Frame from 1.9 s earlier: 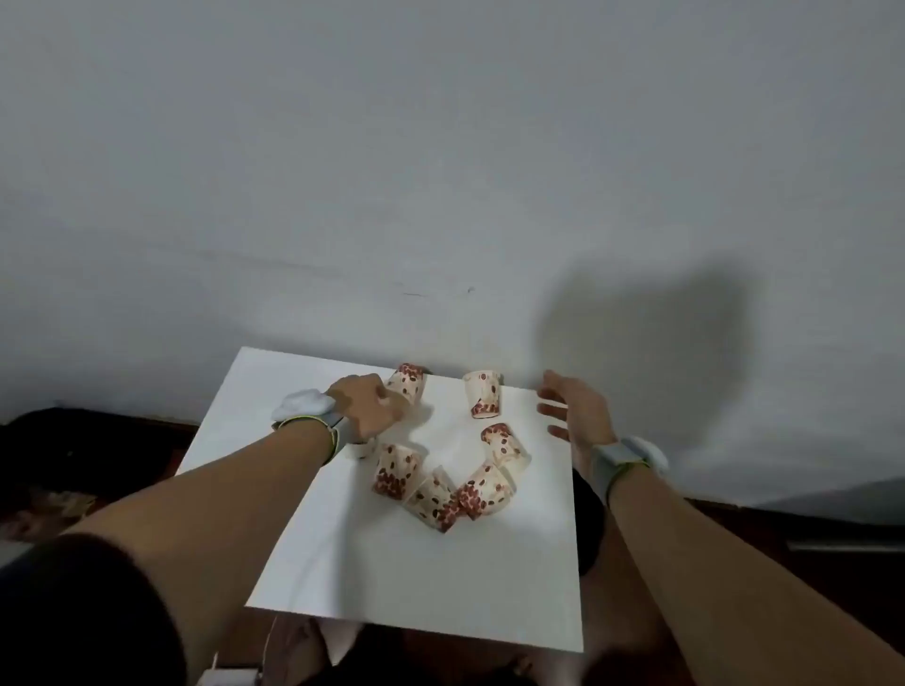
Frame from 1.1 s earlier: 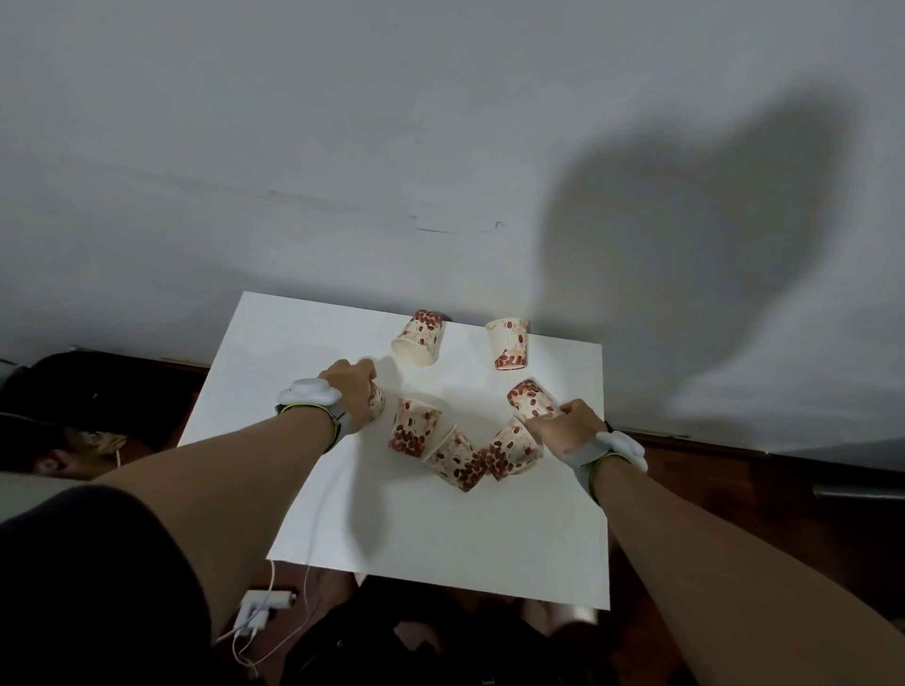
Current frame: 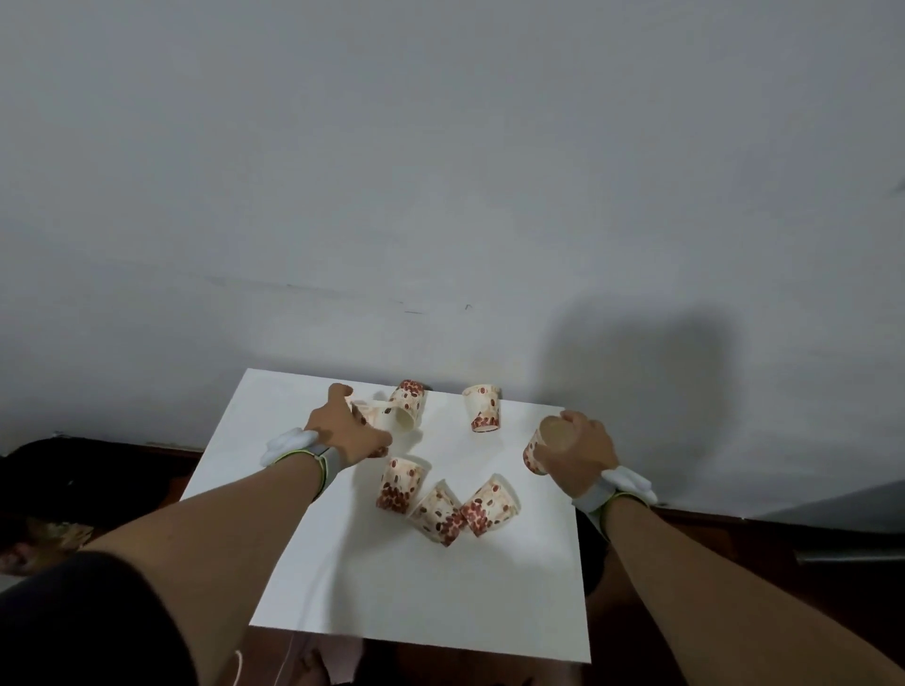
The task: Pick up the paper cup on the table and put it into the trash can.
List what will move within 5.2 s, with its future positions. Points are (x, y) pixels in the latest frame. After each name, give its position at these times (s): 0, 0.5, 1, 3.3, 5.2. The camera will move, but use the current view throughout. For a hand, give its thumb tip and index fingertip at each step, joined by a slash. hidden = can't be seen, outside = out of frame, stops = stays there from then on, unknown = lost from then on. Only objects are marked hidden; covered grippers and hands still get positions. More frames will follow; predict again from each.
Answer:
paper cup with red-brown pattern: (382, 417) (516, 399) (645, 468) (568, 559) hidden
paper cup with red-brown pattern: (549, 443) (640, 463) (732, 529) (607, 548) (563, 555)
left hand: (389, 438)/(351, 397) (535, 422)/(513, 384) (646, 494)/(635, 450) (562, 558)/(555, 553) (548, 539)/(543, 538)
right hand: (535, 449)/(561, 417) (614, 468)/(648, 447) (704, 530)/(728, 519) (598, 555)/(614, 532) (568, 554)/(572, 537)

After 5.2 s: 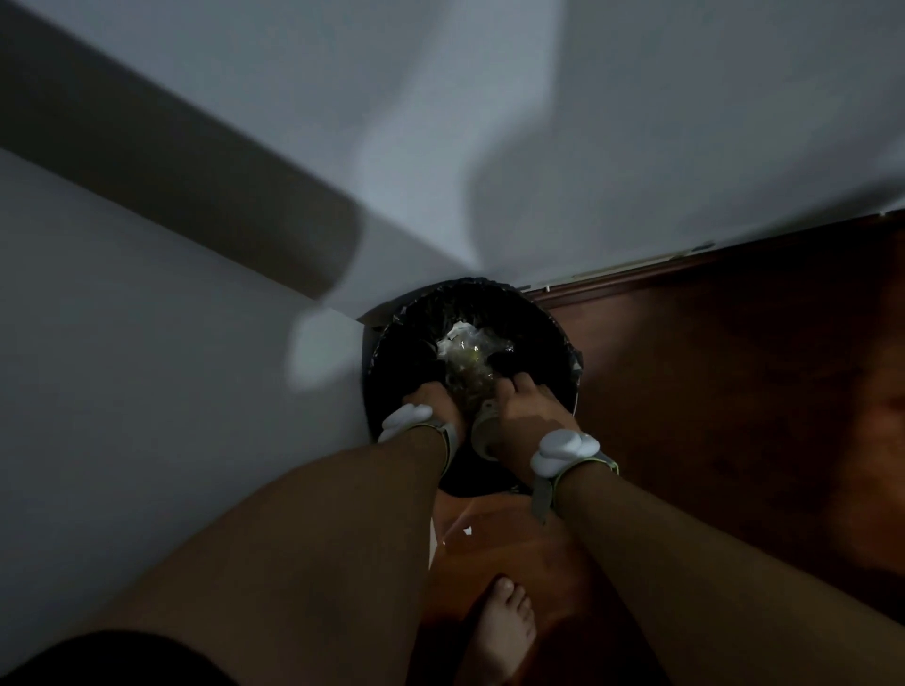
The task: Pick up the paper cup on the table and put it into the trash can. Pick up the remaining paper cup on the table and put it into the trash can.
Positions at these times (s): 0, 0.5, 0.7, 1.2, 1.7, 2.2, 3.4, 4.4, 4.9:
paper cup with red-brown pattern: hidden hidden hidden hidden hidden hidden hidden (495, 621) (496, 441)
left hand: (452, 411)/(449, 405) (494, 475)/(461, 427) (514, 488)/(488, 458) unknown
right hand: (491, 434)/(500, 392) (567, 466)/(598, 442) (607, 495)/(628, 489) unknown

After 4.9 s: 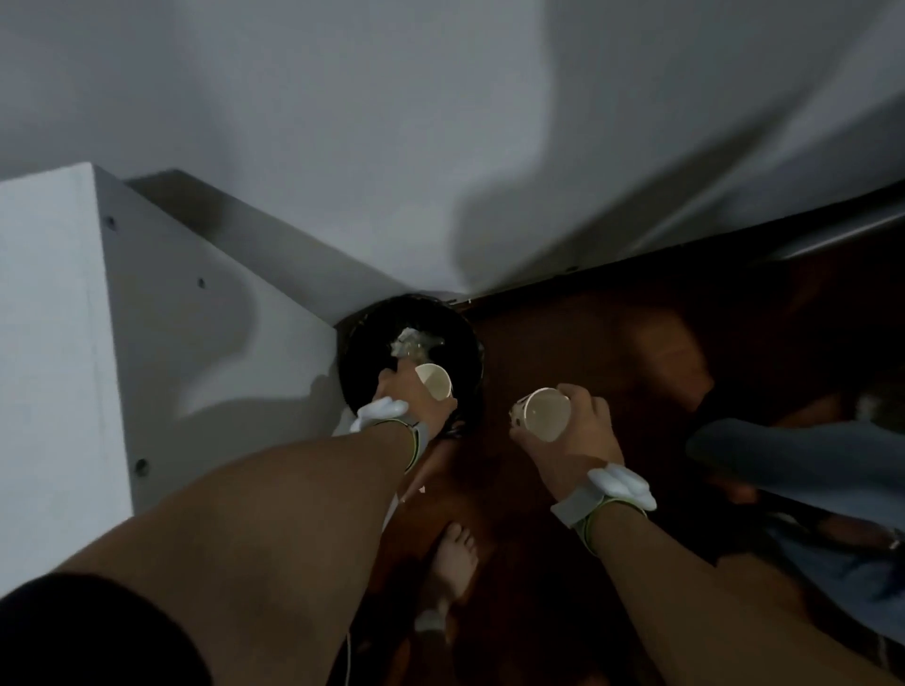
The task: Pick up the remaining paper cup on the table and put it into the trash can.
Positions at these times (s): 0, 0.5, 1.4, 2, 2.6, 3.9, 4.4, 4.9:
paper cup with red-brown pattern: (431, 383) (434, 394) (435, 399) (423, 400) hidden hidden hidden hidden
paper cup with red-brown pattern: (542, 414) (522, 417) (498, 411) (439, 396) stops
left hand: (458, 395)/(408, 365) (454, 401)/(410, 385) (440, 411)/(408, 390) (444, 452)/(402, 397) (435, 466)/(394, 390) (466, 471)/(418, 374) (427, 528)/(361, 338) outside
right hand: (510, 431)/(556, 389) (499, 432)/(533, 396) (478, 428)/(509, 387) (433, 418)/(447, 371) (421, 413)/(444, 383) (486, 428)/(520, 379) (502, 416)/(562, 354) (58, 473)/(353, 339)

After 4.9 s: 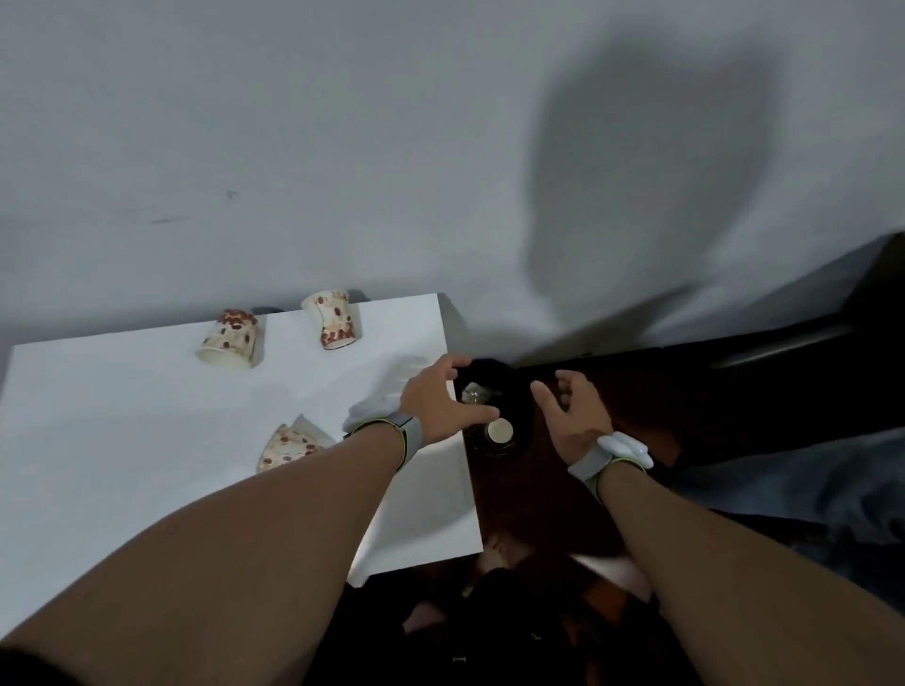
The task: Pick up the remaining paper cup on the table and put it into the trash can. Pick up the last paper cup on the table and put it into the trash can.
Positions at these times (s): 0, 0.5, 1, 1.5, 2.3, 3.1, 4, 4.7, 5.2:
paper cup with red-brown pattern: (229, 339) (229, 339) (242, 334) (251, 339) (305, 355) (328, 379) (356, 371) (475, 371) (523, 385)
dented paper cup with red-brown pattern: (331, 318) (331, 318) (340, 320) (352, 319) (406, 352) (407, 375) (442, 378) (531, 385) (578, 406)
left hand: (500, 411)/(470, 361) (297, 343)/(279, 336) (259, 345)/(208, 340) (255, 356)/(216, 353) (322, 362)/(282, 330) (341, 403)/(310, 338) (363, 397)/(341, 349) (487, 400)/(465, 351) (534, 414)/(515, 366)
right hand: (539, 384)/(555, 372) (413, 337)/(443, 324) (322, 309)/(366, 292) (329, 325)/(357, 295) (388, 383)/(407, 329) (382, 402)/(406, 345) (429, 404)/(443, 352) (514, 404)/(532, 373) (562, 423)/(585, 378)

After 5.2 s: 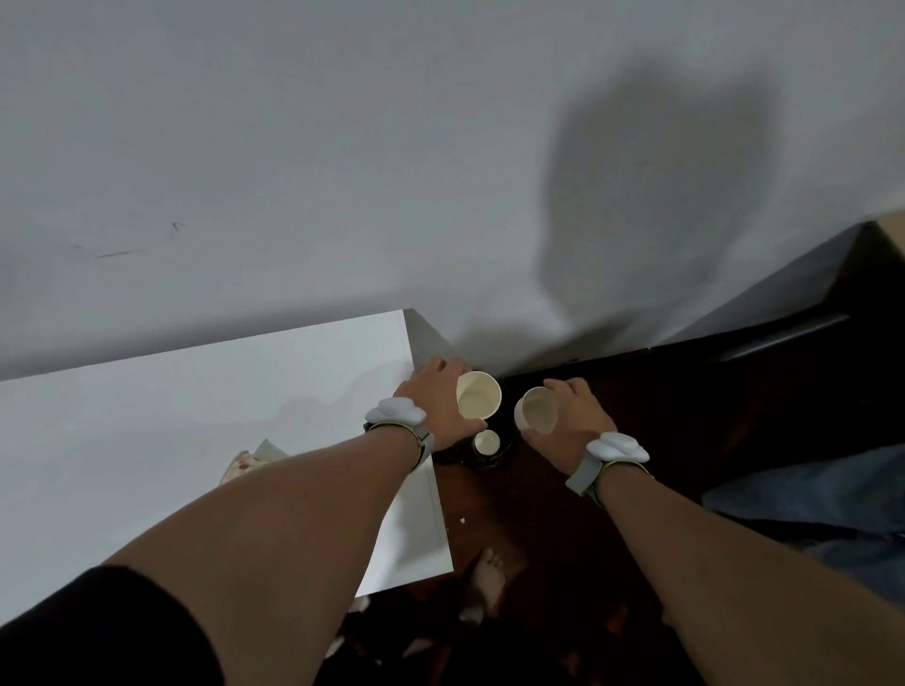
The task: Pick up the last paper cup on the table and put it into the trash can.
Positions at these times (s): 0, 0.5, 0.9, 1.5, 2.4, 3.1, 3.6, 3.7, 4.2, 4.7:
paper cup with red-brown pattern: (478, 395) (500, 411) (496, 434) (487, 432) (484, 437) hidden hidden hidden hidden hidden
dented paper cup with red-brown pattern: (536, 412) (561, 423) (555, 438) (540, 449) (503, 430) (487, 440) stops
left hand: (489, 424)/(469, 375) (500, 434)/(486, 396) (494, 448)/(483, 420) (489, 446)/(475, 422) (488, 449)/(465, 426) (487, 444)/(462, 426) (505, 438)/(472, 408) (505, 433)/(473, 401) (517, 423)/(488, 379) (374, 399)/(350, 387)
right hand: (520, 431)/(544, 382) (550, 432)/(572, 398) (545, 441)/(566, 419) (530, 453)/(546, 431) (496, 438)/(506, 411) (490, 445)/(497, 414) (520, 444)/(530, 404) (527, 446)/(539, 401) (543, 425)/(570, 393) (455, 383)/(482, 368)

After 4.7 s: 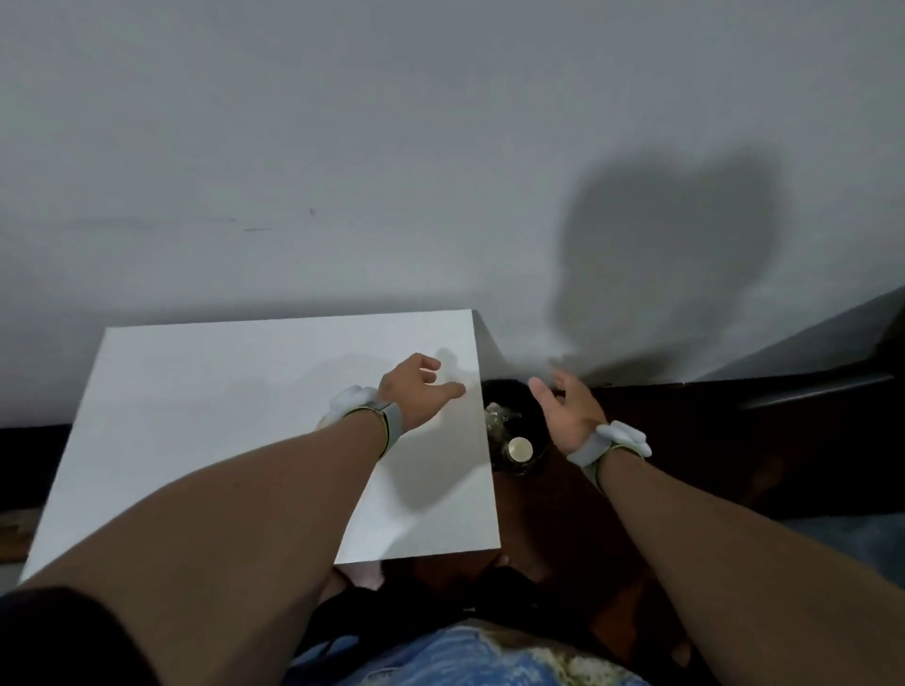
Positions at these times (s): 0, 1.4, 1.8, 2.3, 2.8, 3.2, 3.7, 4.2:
paper cup with red-brown pattern: hidden (361, 430) (382, 399) (424, 390) (504, 391) (564, 408) (573, 434) (540, 452)
left hand: (464, 383)/(440, 371) (315, 390)/(324, 411) (347, 365)/(357, 393) (391, 356)/(403, 386) (478, 350)/(488, 384) (544, 349)/(557, 398) (567, 378)/(574, 418) (522, 406)/(538, 440)
right hand: (533, 381)/(552, 373) (357, 382)/(371, 413) (396, 361)/(392, 388) (447, 354)/(430, 385) (541, 358)/(513, 386) (606, 383)/(577, 403) (615, 420)/(591, 433) (573, 437)/(557, 447)

